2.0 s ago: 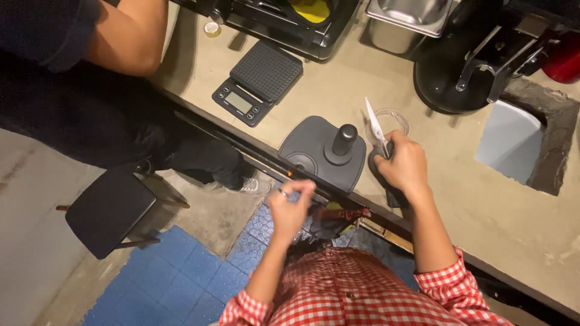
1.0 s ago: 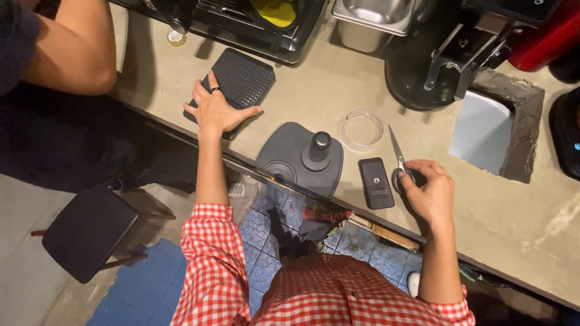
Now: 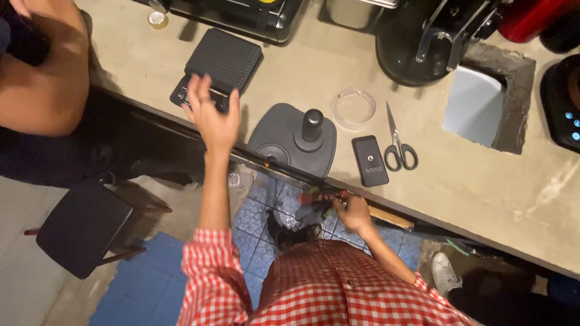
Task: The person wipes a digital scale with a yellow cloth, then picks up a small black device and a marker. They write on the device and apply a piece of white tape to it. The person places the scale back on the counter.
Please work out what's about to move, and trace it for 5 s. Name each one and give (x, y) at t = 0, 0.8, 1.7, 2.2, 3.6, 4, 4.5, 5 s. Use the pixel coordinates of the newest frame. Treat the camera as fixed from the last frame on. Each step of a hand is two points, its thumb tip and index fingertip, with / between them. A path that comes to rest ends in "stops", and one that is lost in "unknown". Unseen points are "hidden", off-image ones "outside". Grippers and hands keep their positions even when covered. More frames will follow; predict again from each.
yellow and grey cloth: (267, 2) (267, 2) (256, 38) (259, 137) (263, 212) (279, 214) (295, 231) (291, 215)
left hand: (237, 93)/(209, 76) (260, 60)/(261, 56) (223, 38)/(212, 26) (261, 148)/(238, 129) (242, 192)/(247, 182) (241, 210)/(235, 200) (293, 200)/(277, 195) (202, 86)/(189, 74)
right hand: (332, 201)/(337, 201) (335, 207)/(339, 207) (368, 228)/(350, 217) (310, 183)/(289, 181) (291, 223)/(273, 198) (317, 211)/(303, 197) (298, 222)/(296, 215) (321, 203)/(312, 185)

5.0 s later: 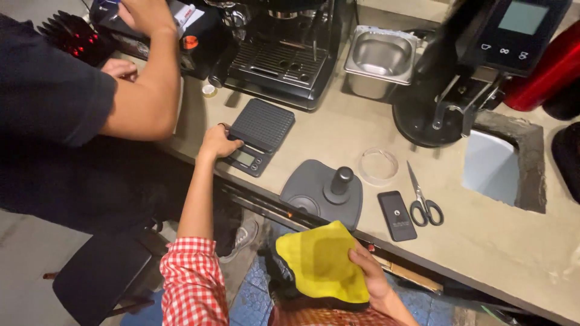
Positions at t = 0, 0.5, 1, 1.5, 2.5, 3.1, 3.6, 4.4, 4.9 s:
black digital scale: (257, 136) (245, 145) (239, 194) (248, 236) (254, 261) (270, 260) (287, 258) (300, 248) (299, 243)
yellow and grey cloth: (322, 264) (318, 263) (315, 265) (305, 273) (300, 279) (302, 241) (319, 288) (317, 243) (358, 264)
left hand: (242, 142)/(231, 132) (224, 157)/(236, 156) (219, 204)/(223, 194) (245, 268)/(220, 246) (246, 284)/(223, 266) (263, 281)/(244, 259) (279, 282)/(261, 262) (291, 271)/(270, 249) (282, 271)/(257, 250)
right hand: (350, 252)/(339, 234) (337, 251)/(323, 238) (334, 246)/(316, 232) (307, 285)/(306, 258) (305, 288)/(292, 279) (288, 245)/(294, 220) (319, 269)/(314, 249) (312, 257)/(311, 229) (342, 278)/(339, 239)

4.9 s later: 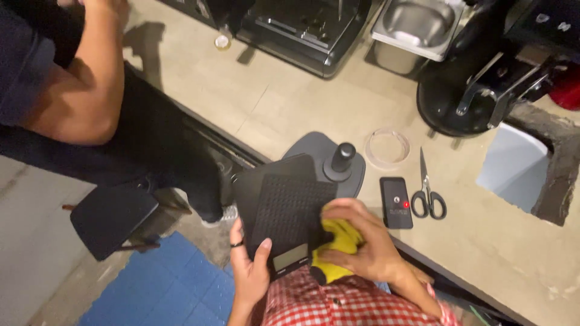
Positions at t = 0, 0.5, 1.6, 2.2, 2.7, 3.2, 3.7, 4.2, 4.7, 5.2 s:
black digital scale: (283, 216) (298, 219) (300, 224) (300, 220) (301, 224) (299, 231) (291, 225) (275, 217) (275, 218) (287, 229)
yellow and grey cloth: (337, 246) (352, 242) (371, 229) (309, 240) (317, 218) (316, 198) (353, 187) (347, 215) (345, 237) (384, 206)
left hand: (264, 240)/(243, 216) (274, 236)/(260, 208) (280, 236)/(273, 209) (278, 240)/(272, 214) (283, 241)/(275, 215) (282, 244)/(269, 217) (272, 243)/(260, 216) (255, 231)/(250, 205) (255, 231)/(253, 215) (269, 245)/(262, 220)
right hand: (318, 258)/(322, 219) (340, 247)/(339, 205) (362, 221)/(383, 202) (294, 242)/(303, 232) (324, 221)/(322, 200) (301, 219)/(308, 186) (355, 192)/(356, 164) (340, 220)/(344, 202) (332, 247)/(351, 219) (367, 200)/(387, 200)

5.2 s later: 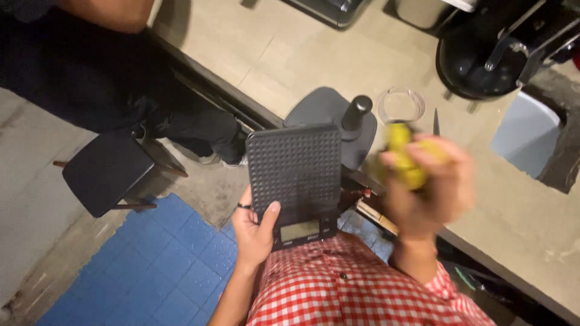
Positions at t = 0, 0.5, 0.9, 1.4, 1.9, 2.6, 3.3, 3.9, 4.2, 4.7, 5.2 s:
black digital scale: (295, 186) (311, 184) (326, 202) (319, 189) (285, 190) (280, 198) (280, 196) (279, 205) (281, 201) (285, 204) (276, 208)
yellow and grey cloth: (408, 158) (306, 209) (346, 202) (280, 235) (276, 211) (326, 170) (280, 231) (309, 192) (279, 229) (291, 221) (271, 253)
left hand: (276, 201)/(269, 176) (295, 208)/(281, 181) (313, 228)/(292, 201) (302, 228)/(277, 197) (266, 215)/(248, 187) (262, 225)/(245, 193) (263, 215)/(252, 188) (261, 222)/(248, 196) (265, 219)/(251, 188) (266, 222)/(256, 194) (261, 227)/(252, 202)
right hand: (389, 152)/(412, 151) (310, 201)/(312, 199) (339, 210)/(336, 199) (265, 264)/(277, 230) (269, 226)/(285, 199) (324, 171)/(340, 155) (283, 248)/(288, 233) (305, 195)/(309, 171) (277, 235)/(270, 218) (289, 225)/(284, 206) (280, 261)/(274, 245)

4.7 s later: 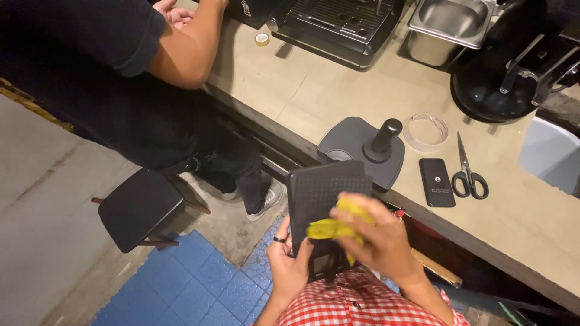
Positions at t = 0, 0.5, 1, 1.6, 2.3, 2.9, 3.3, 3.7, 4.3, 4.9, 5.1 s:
black digital scale: (327, 217) (321, 218) (317, 221) (325, 222) (328, 202) (306, 202) (277, 207) (288, 200) (312, 211) (320, 209) (332, 211)
yellow and grey cloth: (339, 228) (325, 256) (345, 204) (372, 186) (319, 217) (302, 213) (335, 220) (369, 213) (378, 212) (382, 222) (353, 218)
left hand: (311, 234)/(299, 210) (308, 237)/(299, 215) (305, 242)/(287, 220) (305, 238)/(288, 214) (310, 223)/(299, 192) (292, 228)/(290, 221) (264, 219)/(253, 203) (277, 213)/(260, 197) (291, 210)/(289, 194) (300, 212)/(296, 198) (315, 219)/(308, 199)
right hand: (337, 233)/(333, 213) (335, 262)/(326, 250) (340, 207)/(340, 187) (363, 188)/(374, 170) (324, 228)/(316, 210) (300, 217)/(304, 195) (329, 223)/(338, 210) (360, 221)/(370, 203) (361, 217)/(370, 189) (370, 226)/(380, 215) (350, 220)/(349, 204)

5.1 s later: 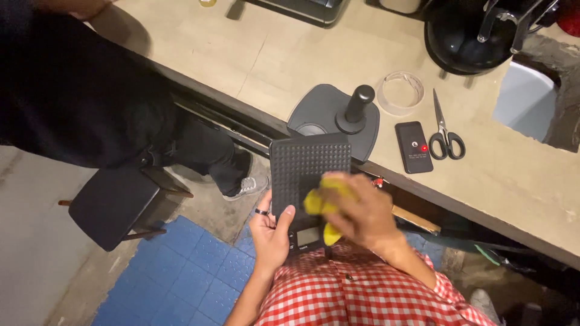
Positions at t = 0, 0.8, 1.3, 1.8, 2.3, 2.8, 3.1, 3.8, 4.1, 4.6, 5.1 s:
black digital scale: (309, 192) (309, 202) (312, 202) (313, 201) (239, 103) (266, 53) stops
yellow and grey cloth: (328, 205) (365, 197) (363, 202) (365, 203) (341, 213) (355, 216) (360, 220) (446, 177) (455, 182) (458, 185) (435, 244)
black-handled scissors: (443, 131) (443, 131) (443, 131) (443, 131) (443, 131) (443, 131) (443, 131) (441, 126) (451, 133) (472, 136) (431, 170)
small black phone: (414, 147) (414, 147) (414, 147) (414, 147) (414, 147) (414, 147) (414, 147) (414, 147) (414, 147) (423, 159) (332, 202)
thin whitish tape roll: (400, 92) (400, 92) (400, 92) (400, 92) (400, 92) (400, 92) (400, 92) (400, 92) (402, 94) (418, 107) hidden
left hand: (291, 206)/(282, 186) (288, 211)/(284, 190) (263, 210)/(284, 193) (269, 202)/(282, 186) (209, 94)/(216, 101) (248, 29)/(234, 52) (246, 31)/(232, 49) (407, 115)/(417, 96) (413, 125)/(430, 123) (399, 157)/(413, 146) (362, 224)/(374, 192)
right hand: (326, 207)/(323, 190) (336, 216)/(353, 201) (352, 183)/(343, 184) (355, 184)/(345, 184) (339, 189)/(332, 184) (357, 195)/(349, 192) (366, 197)/(357, 194) (432, 140)/(451, 133) (439, 148)/(460, 142) (453, 145)/(468, 144) (421, 214)/(406, 196)

